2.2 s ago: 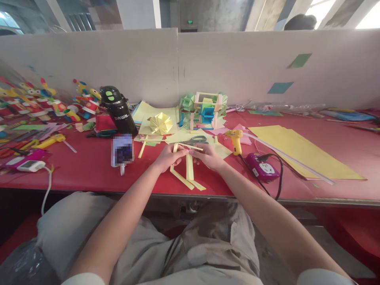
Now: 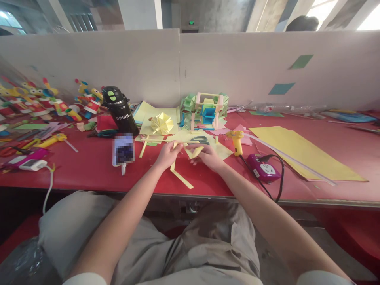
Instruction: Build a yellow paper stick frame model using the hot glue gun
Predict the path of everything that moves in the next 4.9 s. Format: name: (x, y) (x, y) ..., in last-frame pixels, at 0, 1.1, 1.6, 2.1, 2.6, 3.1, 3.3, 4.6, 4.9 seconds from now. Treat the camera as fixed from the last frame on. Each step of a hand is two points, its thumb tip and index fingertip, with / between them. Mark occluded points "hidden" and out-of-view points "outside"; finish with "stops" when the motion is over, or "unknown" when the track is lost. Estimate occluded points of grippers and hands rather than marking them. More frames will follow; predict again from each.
folded yellow paper strip: (192, 154) (192, 150) (190, 166) (192, 164) (192, 161) (192, 162) (195, 166) stops
yellow hot glue gun: (236, 139) (236, 139) (236, 139) (236, 139) (236, 139) (236, 139) (236, 139) (234, 136) (218, 147)
left hand: (185, 144)/(184, 145) (186, 150)/(186, 145) (190, 150)/(188, 147) (177, 141)/(177, 147) (173, 150)/(173, 149) (174, 152)/(172, 152) (174, 150)/(172, 150) (174, 147)/(173, 151) (177, 149)/(175, 152)
right hand: (191, 151)/(186, 148) (194, 156)/(185, 146) (187, 153)/(190, 156) (192, 151)/(194, 152) (195, 153)/(193, 152) (191, 155)/(194, 153) (191, 156)/(195, 153) (227, 141)/(231, 144) (215, 155)/(216, 158)

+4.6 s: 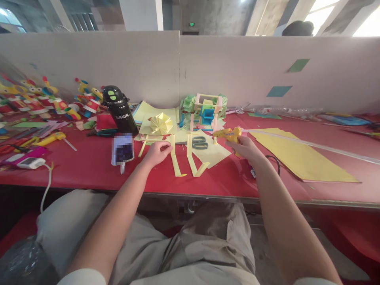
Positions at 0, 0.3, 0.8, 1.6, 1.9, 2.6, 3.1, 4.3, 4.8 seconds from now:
yellow hot glue gun: (232, 136) (216, 147) (195, 149) (194, 150) (196, 150) (207, 148) (207, 148) (209, 151) (198, 158)
right hand: (225, 142)/(229, 145) (213, 155)/(214, 158) (193, 157)/(200, 159) (192, 157)/(197, 158) (196, 157)/(202, 158) (205, 157)/(211, 157) (205, 156)/(211, 157) (209, 161)/(211, 161) (206, 168)/(209, 166)

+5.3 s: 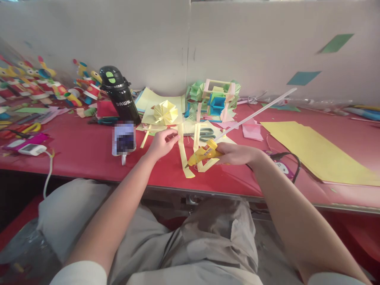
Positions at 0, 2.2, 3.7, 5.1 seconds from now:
folded yellow paper strip: (182, 151) (182, 154) (177, 151) (175, 153)
yellow hot glue gun: (205, 153) hidden (245, 131) (244, 132)
left hand: (180, 136)/(180, 136) (180, 138)/(180, 137) (174, 134)/(173, 137) (175, 136)/(174, 138)

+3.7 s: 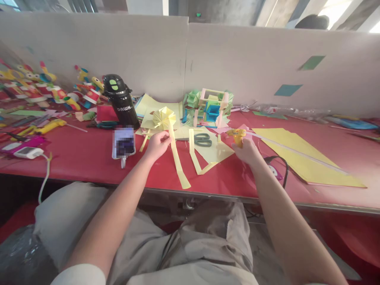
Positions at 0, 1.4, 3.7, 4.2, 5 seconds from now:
thin yellow paper stick: (148, 134) (148, 134) hidden (169, 115) (187, 145)
right hand: (233, 143)/(235, 143) (184, 182)/(178, 178) (162, 135)/(161, 136) (177, 117)/(176, 112) (200, 145)/(199, 145)

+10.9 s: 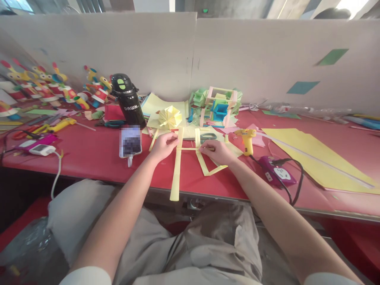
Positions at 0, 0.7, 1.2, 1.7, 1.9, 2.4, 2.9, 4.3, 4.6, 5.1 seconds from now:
left hand: (181, 140)/(180, 140) (176, 138)/(176, 137) (181, 138)/(185, 136) (187, 149)/(191, 149) (187, 148)/(191, 149) (187, 150)/(191, 152) (188, 151)/(191, 152) (177, 171)/(171, 174) (166, 142)/(161, 133) (175, 140)/(174, 132)
right hand: (198, 148)/(201, 151) (199, 148)/(200, 149) (196, 148)/(196, 149) (195, 149)/(195, 149) (200, 141)/(199, 142) (199, 142)/(199, 142) (197, 141)/(198, 138) (204, 154)/(204, 155) stops

